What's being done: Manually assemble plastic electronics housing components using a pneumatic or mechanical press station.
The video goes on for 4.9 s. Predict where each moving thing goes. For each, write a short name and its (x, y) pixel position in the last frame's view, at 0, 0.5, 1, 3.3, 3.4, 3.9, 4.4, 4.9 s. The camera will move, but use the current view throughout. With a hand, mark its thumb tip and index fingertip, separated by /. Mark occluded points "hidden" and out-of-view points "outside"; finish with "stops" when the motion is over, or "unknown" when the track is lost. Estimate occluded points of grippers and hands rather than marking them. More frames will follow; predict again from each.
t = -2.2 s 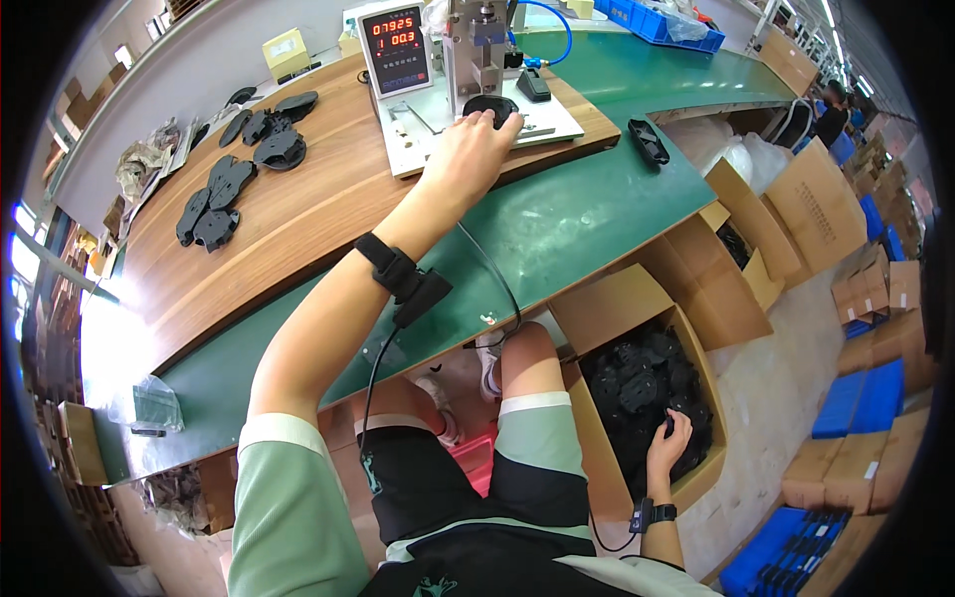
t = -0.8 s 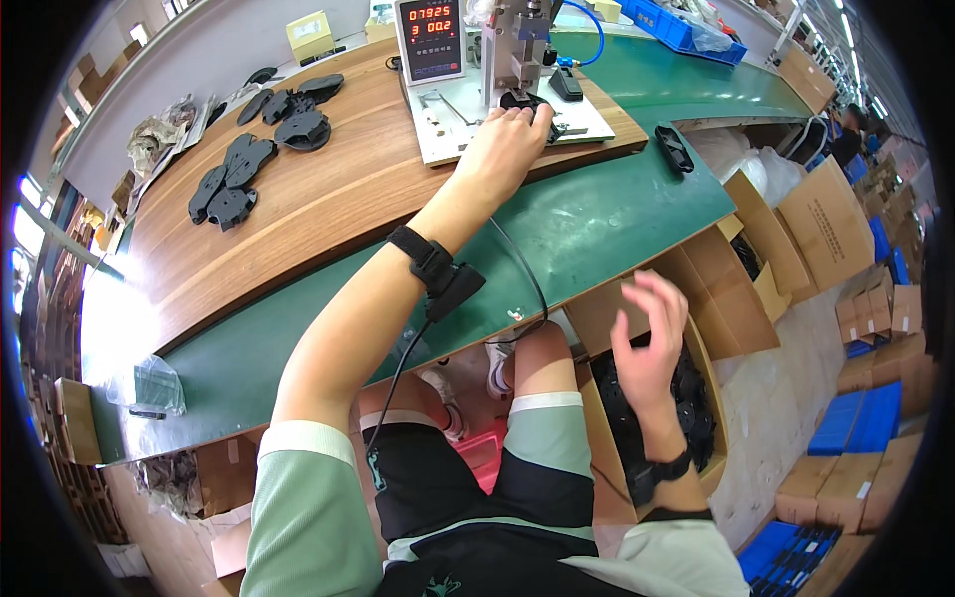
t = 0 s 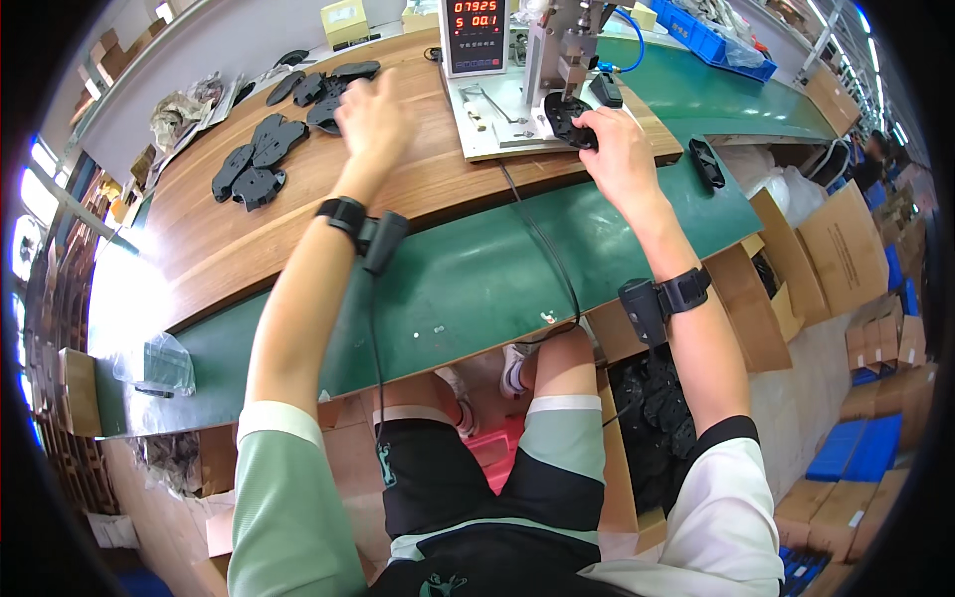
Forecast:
black plastic housing plate: (570, 121) (571, 120) (576, 120) (658, 405) (658, 405) hidden hidden hidden
black plastic housing plate: (330, 113) (324, 117) (313, 132) (566, 108) (568, 110) (575, 122) stops
black plastic housing plate: hidden hidden hidden (307, 148) (307, 148) (307, 148) (307, 148) (333, 155)
left hand: (399, 106)/(389, 73) (352, 134)/(336, 130) (330, 140)/(309, 124) (564, 138)/(585, 121) (567, 137)/(591, 119) (568, 147)/(588, 99) (365, 152)/(347, 110) (344, 189)/(331, 163)
right hand: (588, 147)/(582, 122) (589, 147)/(582, 125) (594, 147)/(586, 124) (654, 419)/(669, 403) (650, 404)/(662, 386) (602, 184)/(605, 139) (575, 143)/(566, 123) (580, 144)/(573, 124)

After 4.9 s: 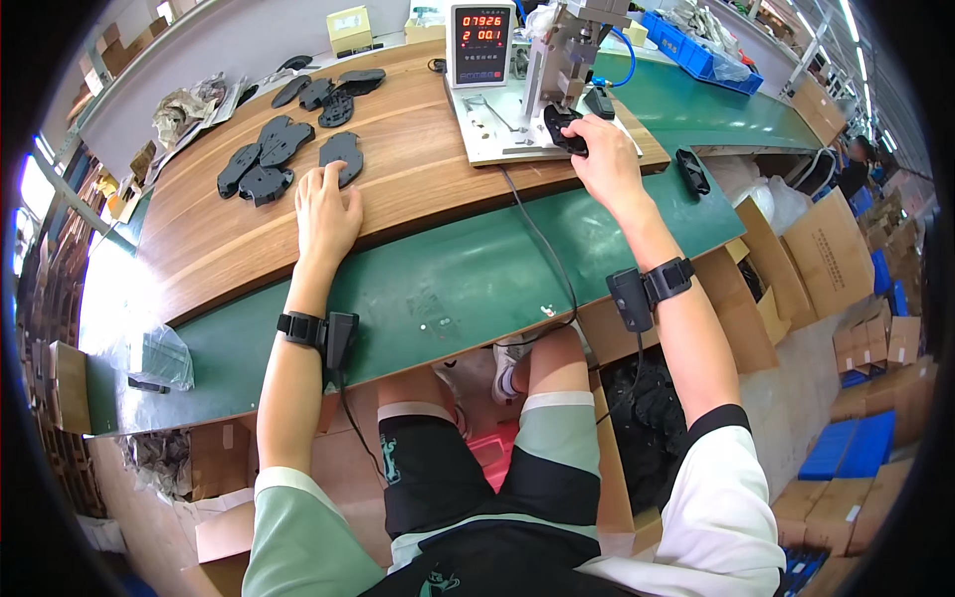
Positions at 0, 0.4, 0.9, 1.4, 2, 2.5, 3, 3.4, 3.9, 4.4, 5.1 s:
black plastic housing plate: (566, 128) (566, 128) (567, 128) (565, 129) (667, 340) (678, 425) hidden hidden hidden hidden hidden
black plastic housing plate: (340, 157) (346, 163) (349, 161) (349, 175) (543, 151) (568, 122) (569, 120) (572, 123) (566, 136) stops
black plastic housing plate: (264, 184) (264, 184) (264, 184) (264, 184) (264, 184) (264, 184) (264, 184) (264, 184) (264, 184) (266, 181) (325, 156)
left hand: (351, 190)/(339, 165) (363, 190)/(341, 162) (349, 181)/(331, 140) (350, 184)/(339, 160) (517, 179)/(561, 156) (556, 153)/(579, 139) (559, 148)/(582, 129) (562, 148)/(581, 124) (548, 158)/(561, 109) (282, 196)/(261, 175) (331, 175)/(317, 137)
right hand: (576, 153)/(570, 134) (576, 152)/(569, 134) (577, 152)/(570, 133) (575, 153)/(568, 134) (663, 350)/(669, 334) (661, 451)/(669, 435) (648, 391)/(666, 362) (592, 188)/(597, 138) (579, 149)/(571, 128) (585, 154)/(579, 131) (586, 155)/(579, 133)

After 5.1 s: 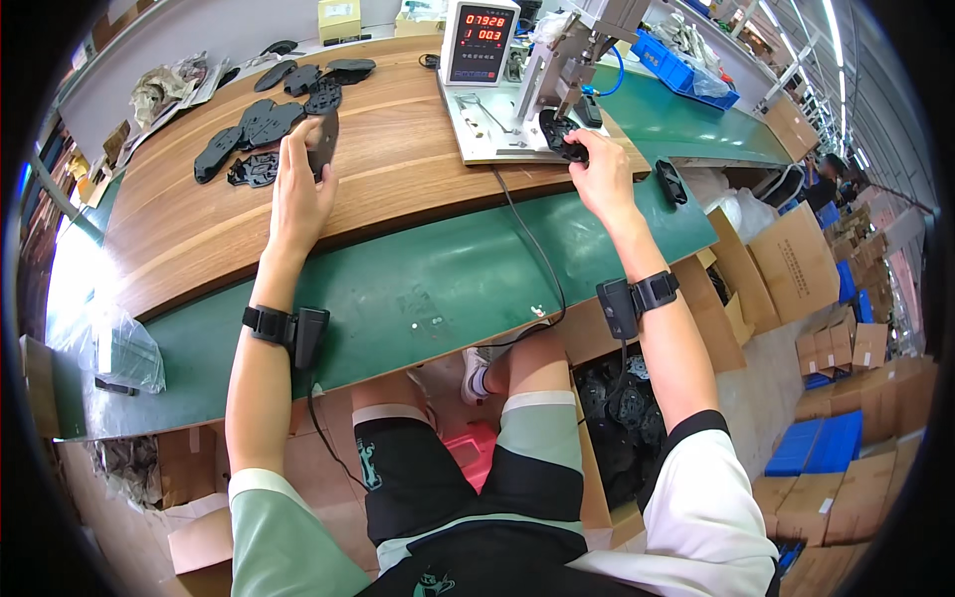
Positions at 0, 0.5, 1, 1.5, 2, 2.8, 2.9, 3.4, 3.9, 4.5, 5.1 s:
black plastic housing plate: (563, 136) (601, 174) (667, 407) (670, 410) (653, 428) (663, 420) stops
black plastic housing plate: (322, 142) (358, 156) (574, 136) (576, 129) (580, 134) (572, 139) (573, 139) (568, 137) (563, 138) (565, 135) (579, 134)
black plastic housing plate: (254, 170) (254, 170) (254, 170) (254, 170) (254, 170) (254, 170) (254, 170) (254, 170) (314, 164) (406, 186) (424, 170)
left hand: (322, 163)/(312, 122) (342, 182)/(353, 147) (539, 158)/(570, 144) (533, 136)/(557, 126) (541, 135)/(564, 124) (530, 149)/(551, 118) (541, 149)/(552, 130) (513, 169)/(532, 122) (333, 179)/(324, 163) (406, 223)/(419, 177) (407, 201)/(430, 166)
right hand: (576, 162)/(572, 140) (617, 208)/(611, 180) (655, 430)/(665, 414) (650, 436)/(663, 422) (638, 452)/(651, 442) (628, 328)/(651, 294) (597, 239)/(619, 200) (578, 158)/(571, 140) (579, 162)/(571, 138) (582, 162)/(572, 138) (592, 154)/(584, 132)

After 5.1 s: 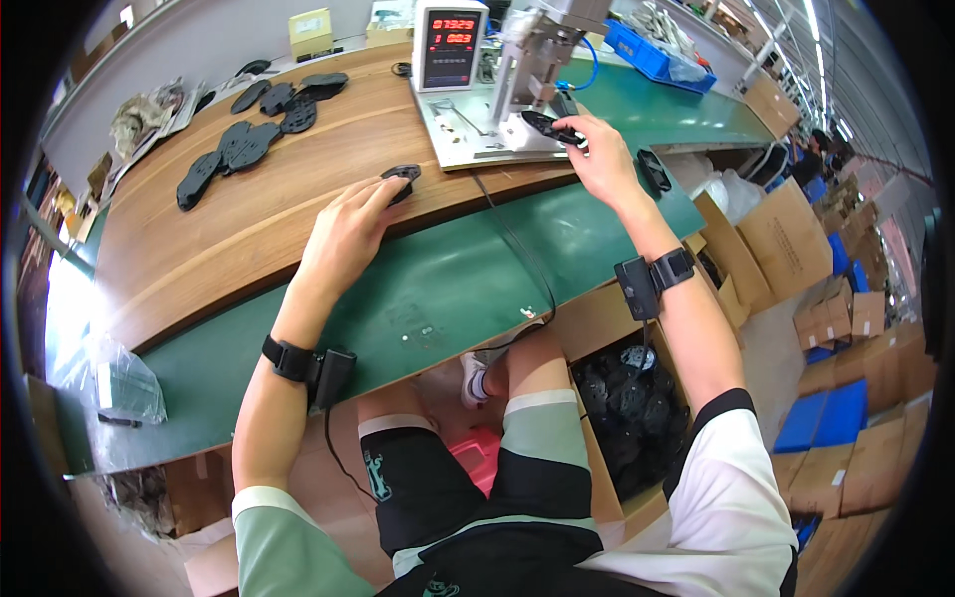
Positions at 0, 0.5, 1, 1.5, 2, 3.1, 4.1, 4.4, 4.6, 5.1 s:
black plastic housing plate: (554, 130) (690, 358) (652, 453) hidden hidden hidden hidden hidden hidden hidden
black plastic housing plate: (398, 182) (540, 141) (537, 126) (531, 129) (528, 129) (535, 133) (681, 445) (651, 477) (643, 450) hidden
black plastic housing plate: (254, 145) (254, 145) (254, 145) (254, 145) (254, 145) (313, 184) (320, 188) (427, 180) (490, 196) (523, 263)
left hand: (386, 214)/(405, 178) (520, 171)/(550, 147) (533, 154)/(542, 142) (527, 154)/(547, 137) (530, 166)/(542, 122) (279, 195)/(288, 160) (308, 199)/(317, 168) (387, 186)/(405, 153) (445, 203)/(489, 176) (498, 301)/(532, 263)
right hand: (569, 149)/(559, 128) (687, 365)/(692, 356) (644, 460)/(660, 446) (629, 337)/(636, 309) (551, 157)/(545, 133) (549, 154)/(542, 137) (676, 440)/(683, 435) (640, 480)/(654, 477) (641, 464)/(661, 454) (522, 299)/(537, 234)

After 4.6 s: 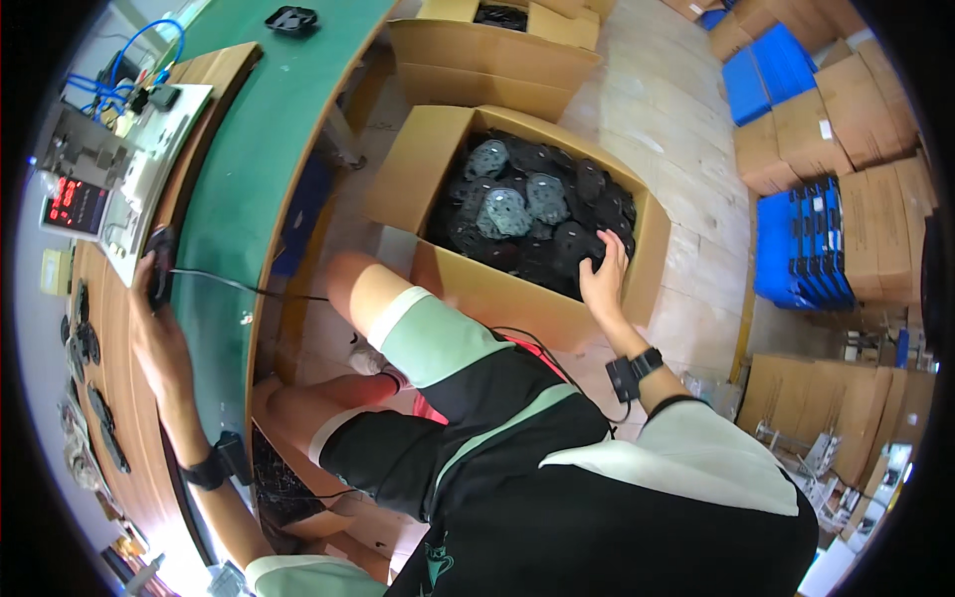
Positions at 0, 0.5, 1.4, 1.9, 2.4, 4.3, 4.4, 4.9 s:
black plastic housing plate: (160, 266) (188, 312) (153, 162) (149, 171) (147, 169) (146, 170) (149, 164) (536, 153)
black plastic housing plate: (100, 406) (100, 406) (104, 404) (123, 415) (121, 413) (123, 368) (126, 365) (116, 348)
left hand: (158, 300)/(148, 254) (217, 345)/(186, 309) (131, 403)/(116, 401) (125, 409)/(112, 402) (123, 407)/(116, 407) (146, 376)/(126, 367) (142, 370)/(121, 356) (139, 372)/(117, 344)
right hand: (588, 261)/(602, 237) (238, 311)/(171, 282) (180, 149)/(154, 158) (178, 164)/(155, 169) (170, 160)/(155, 169) (167, 160)/(153, 169) (168, 147)/(155, 156) (528, 158)/(526, 144)

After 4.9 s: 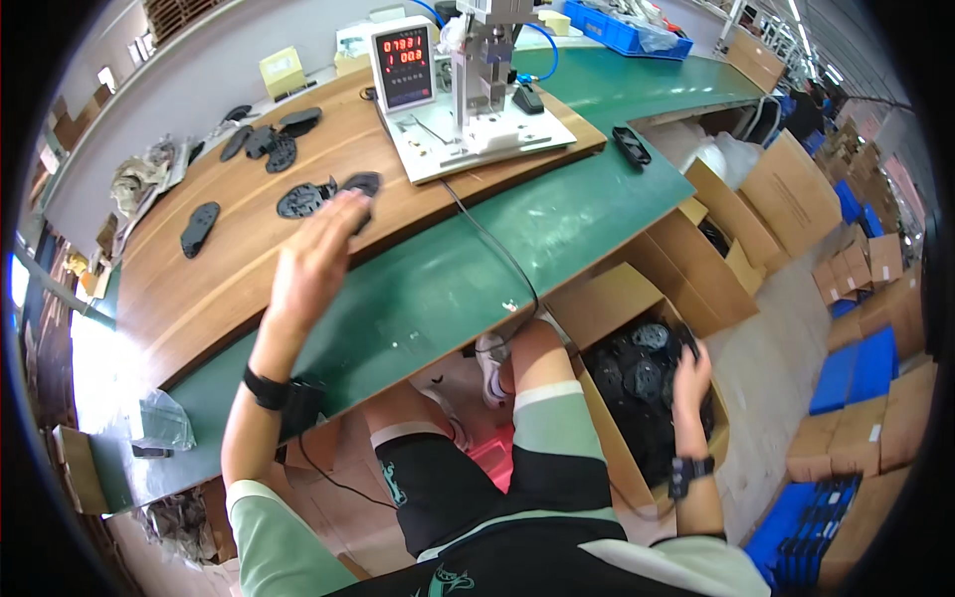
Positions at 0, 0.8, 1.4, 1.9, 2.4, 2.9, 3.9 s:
black plastic housing plate: (688, 346) (656, 361) hidden hidden hidden hidden hidden
black plastic housing plate: (358, 199) (486, 125) (482, 132) (489, 130) (485, 131) (487, 129) (583, 262)
black plastic housing plate: (304, 200) (304, 200) (304, 200) (339, 218) (342, 219) (327, 210) (457, 146)
left hand: (338, 235)/(362, 199) (488, 153)/(506, 128) (441, 157)/(453, 104) (357, 246)/(345, 210) (351, 231)/(352, 201) (333, 227)/(329, 189) (441, 185)/(470, 152)
right hand: (682, 346)/(684, 336) (660, 359)/(670, 337) (497, 149)/(488, 131) (501, 147)/(492, 131) (503, 148)/(491, 134) (504, 148)/(492, 132) (590, 274)/(590, 251)

